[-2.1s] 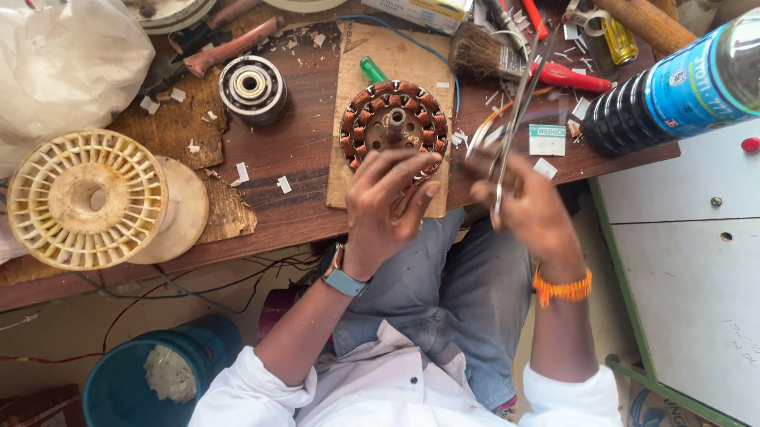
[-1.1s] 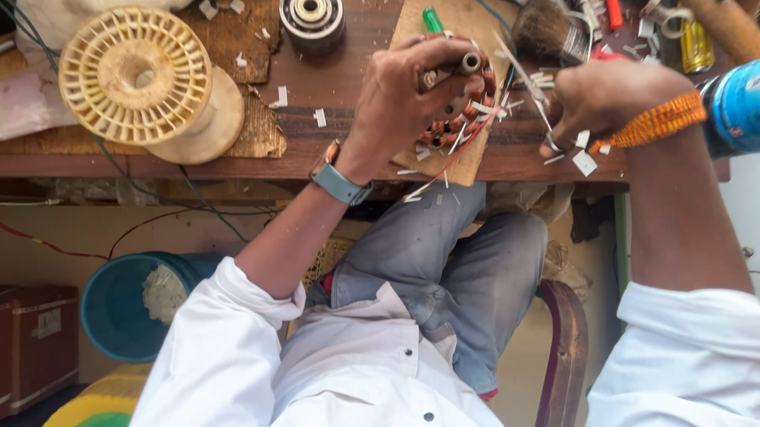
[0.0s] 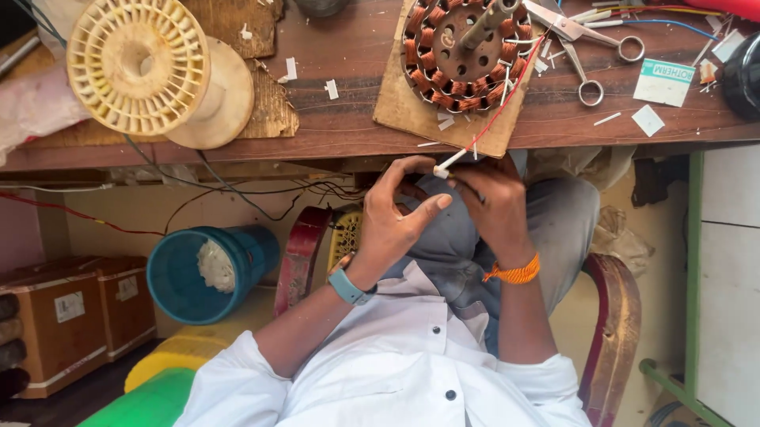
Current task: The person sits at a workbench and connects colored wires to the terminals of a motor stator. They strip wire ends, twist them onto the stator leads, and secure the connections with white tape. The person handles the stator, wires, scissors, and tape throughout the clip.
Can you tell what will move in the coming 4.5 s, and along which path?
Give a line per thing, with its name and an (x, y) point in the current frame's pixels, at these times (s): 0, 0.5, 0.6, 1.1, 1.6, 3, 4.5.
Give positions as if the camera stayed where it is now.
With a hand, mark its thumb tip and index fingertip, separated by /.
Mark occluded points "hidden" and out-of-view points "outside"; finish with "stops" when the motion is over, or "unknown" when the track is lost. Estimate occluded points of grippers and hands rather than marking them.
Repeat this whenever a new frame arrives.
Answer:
copper-wound motor stator: (465, 47) (465, 47) (465, 47) (465, 47) (465, 47) (465, 47) (457, 24)
yellow wire: hidden (516, 179) (520, 185) (486, 188) (478, 166) (419, 142) (486, 93)
blue wire: hidden (422, 223) (426, 240) (424, 179) hidden (421, 191) (421, 191)
left hand: (444, 194)/(432, 168) (431, 194)/(440, 203) (419, 185)/(428, 193) (433, 152)/(445, 139) (403, 122)/(405, 96) (444, 126)/(459, 102) (492, 85)/(505, 49)
right hand: (451, 174)/(452, 160) (512, 184)/(512, 172) (515, 189)/(515, 177) (506, 198)/(510, 185) (514, 192)/(524, 192) (514, 79)/(518, 62) (526, 52)/(536, 57)

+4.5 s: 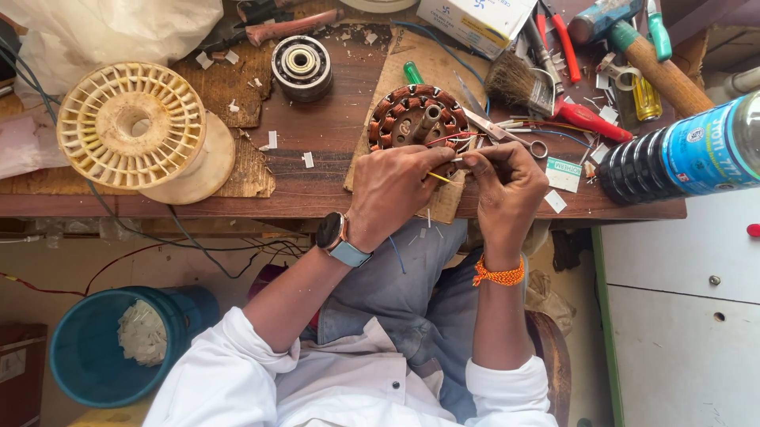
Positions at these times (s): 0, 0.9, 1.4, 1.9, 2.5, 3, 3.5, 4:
yellow wire: (439, 178) (417, 147) (445, 182) (430, 178) (457, 175) (440, 171) (485, 169) (484, 171)
left hand: (444, 172)/(454, 148) (428, 162)/(428, 154) (436, 192)/(453, 174) (434, 186)/(433, 172) (460, 164)/(470, 142) (457, 169)/(461, 143) (455, 174)/(489, 157) (472, 174)/(468, 164)
right hand: (469, 151)/(476, 155) (480, 172)/(489, 173) (464, 168)/(467, 159) (469, 154)/(478, 153) (479, 150)/(481, 153) (483, 162)/(486, 165) (493, 171)/(497, 172) (504, 171)/(507, 176)

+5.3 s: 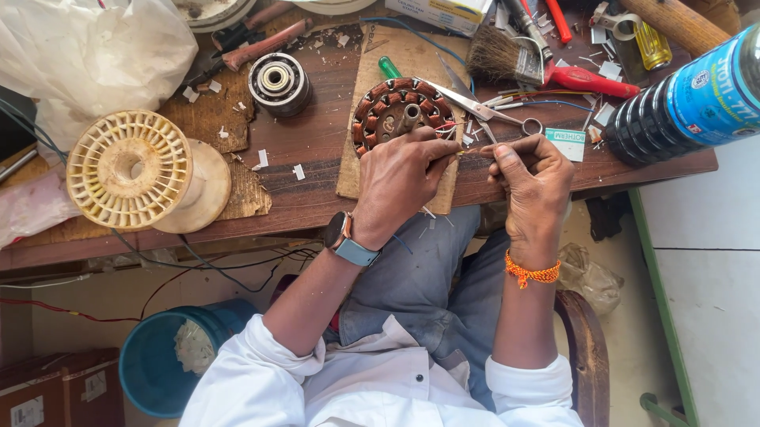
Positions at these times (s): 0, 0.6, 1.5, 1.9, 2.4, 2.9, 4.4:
copper-wound motor stator: (401, 119) (397, 116) (396, 116) (392, 114) (388, 113) (383, 114) (388, 118)
yellow wire: (464, 152) (456, 151) (447, 159) hidden hidden hidden (408, 169)
left hand: (451, 157)/(457, 144) (450, 156)/(455, 142) (452, 156)/(455, 145) (447, 152)/(453, 142) (444, 156)/(448, 148) (439, 156)/(447, 143) (429, 164)/(435, 146)
right hand: (499, 145)/(503, 150) (497, 143)/(503, 148) (506, 135)/(513, 137) (475, 150)/(482, 130) (459, 130)/(473, 123) (455, 139)/(460, 128) (443, 140)/(449, 129)

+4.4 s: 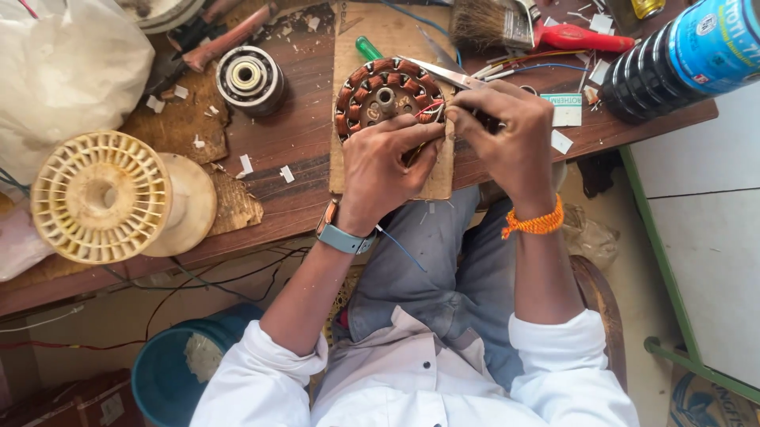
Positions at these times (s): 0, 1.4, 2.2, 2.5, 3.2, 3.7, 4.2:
right hand: (448, 119)/(454, 106) (440, 131)/(448, 121) (448, 121)/(455, 113) (454, 121)/(460, 116) (453, 137)/(459, 133) (455, 121)/(465, 119) (469, 104)/(470, 105)

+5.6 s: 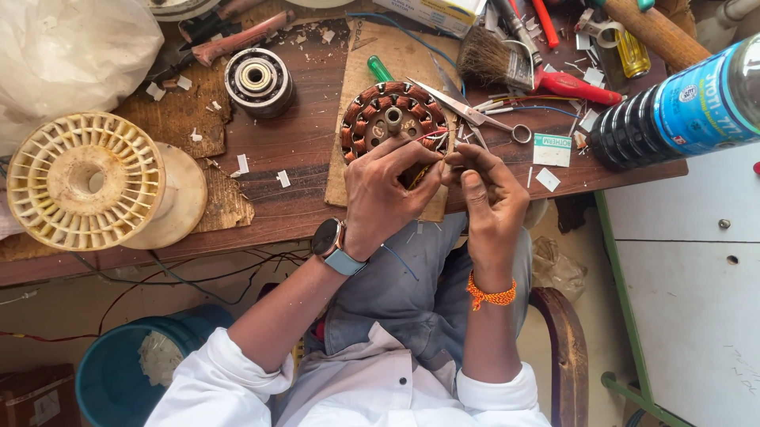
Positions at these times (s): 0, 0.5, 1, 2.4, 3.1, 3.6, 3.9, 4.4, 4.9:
right hand: (465, 171)/(461, 150) (461, 178)/(458, 155) (455, 186)/(456, 159) (438, 173)/(454, 150) (456, 158)/(450, 171) (446, 167)/(449, 157) (451, 165)/(451, 177) (450, 170)/(449, 159) (444, 174)/(448, 160)

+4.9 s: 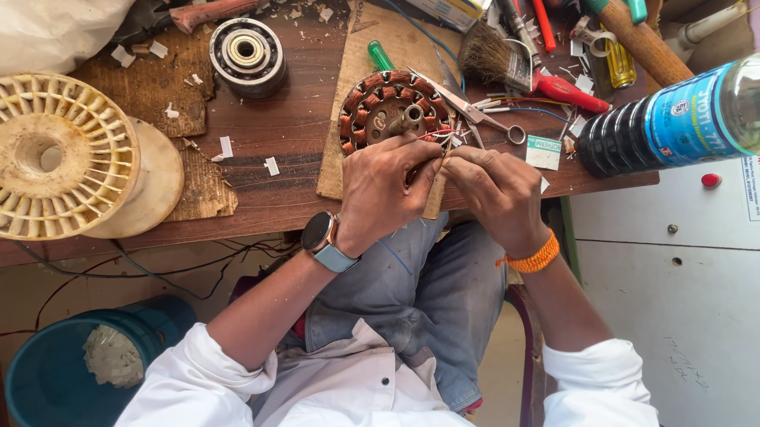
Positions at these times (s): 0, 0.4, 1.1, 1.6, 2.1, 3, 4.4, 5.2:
copper-wound motor stator: (393, 115) (393, 114) (395, 116) (395, 115) (395, 118) (397, 116) (400, 136) (400, 136)
yellow wire: hidden hidden hidden hidden hidden (410, 171) (409, 189) (409, 189)
blue wire: (397, 256) (397, 256) (397, 256) (397, 256) hidden hidden (427, 277) (404, 225)
left hand: (436, 164)/(441, 152) (435, 165)/(440, 150) (434, 163)/(439, 152) (435, 164)/(439, 153) (432, 177)/(445, 159) (442, 157)/(440, 144) (420, 291)/(427, 276) (353, 219)/(363, 202)
right hand: (446, 172)/(453, 159) (454, 162)/(451, 163) (447, 164)/(455, 155) (452, 160)/(451, 150) (461, 157)/(453, 179) (507, 225)/(481, 226) (434, 286)/(435, 285) (441, 204)/(450, 190)

